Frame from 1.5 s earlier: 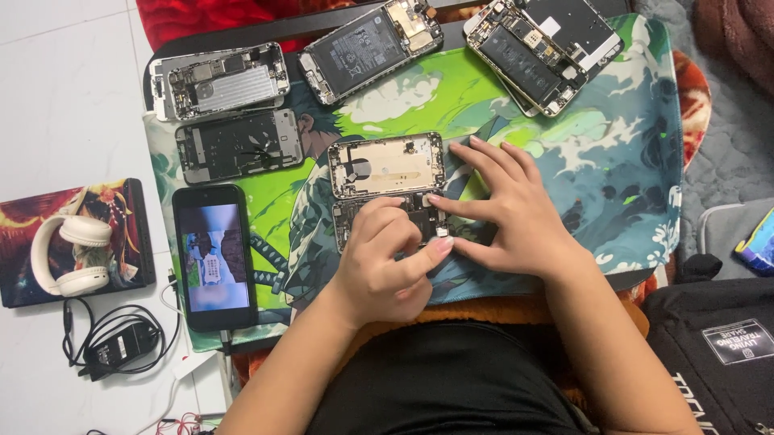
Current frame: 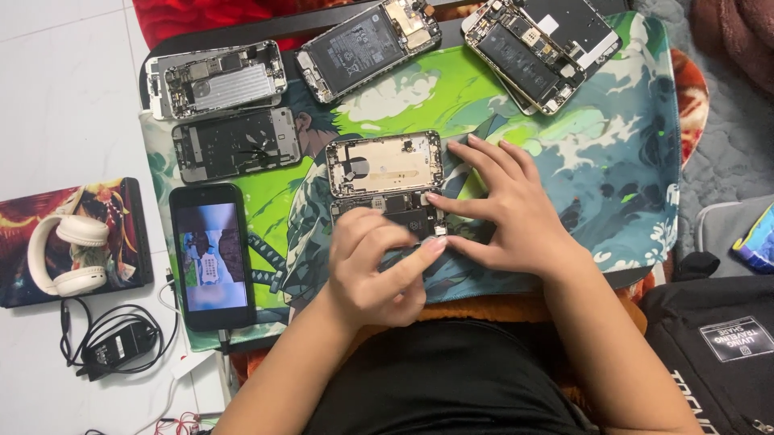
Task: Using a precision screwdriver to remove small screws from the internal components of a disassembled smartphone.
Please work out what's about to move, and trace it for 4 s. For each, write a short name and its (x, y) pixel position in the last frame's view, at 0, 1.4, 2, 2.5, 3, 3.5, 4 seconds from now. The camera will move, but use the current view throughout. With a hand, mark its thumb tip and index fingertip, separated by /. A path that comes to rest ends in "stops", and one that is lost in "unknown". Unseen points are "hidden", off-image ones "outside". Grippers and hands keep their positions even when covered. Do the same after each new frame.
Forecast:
silver precision screwdriver: (380, 207) (386, 226) (346, 210) (390, 215) (418, 211) (434, 216) (441, 226)
left hand: (419, 259)/(442, 240) (400, 226)/(371, 211) (359, 208)/(327, 202) (403, 217)/(388, 201) (418, 223)/(421, 203) (441, 224)/(440, 199) (443, 221)/(456, 206)
right hand: (452, 242)/(430, 200) (414, 223)/(415, 221) (402, 175)/(400, 173) (440, 229)/(443, 192) (435, 248)/(431, 183) stops

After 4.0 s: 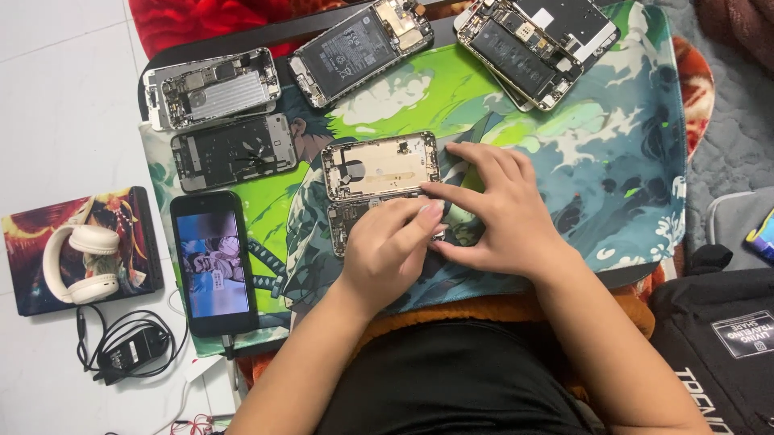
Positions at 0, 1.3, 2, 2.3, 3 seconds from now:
silver precision screwdriver: (434, 225) (380, 201) (308, 201) (312, 201) (418, 202)
left hand: (438, 219)/(448, 205) (397, 212)/(361, 182) (329, 202)/(264, 187) (330, 201)/(265, 187) (430, 210)/(416, 178)
right hand: (436, 244)/(425, 187) (427, 239)/(425, 196) (404, 187)/(405, 189) (406, 187)/(406, 182) (429, 246)/(428, 186)

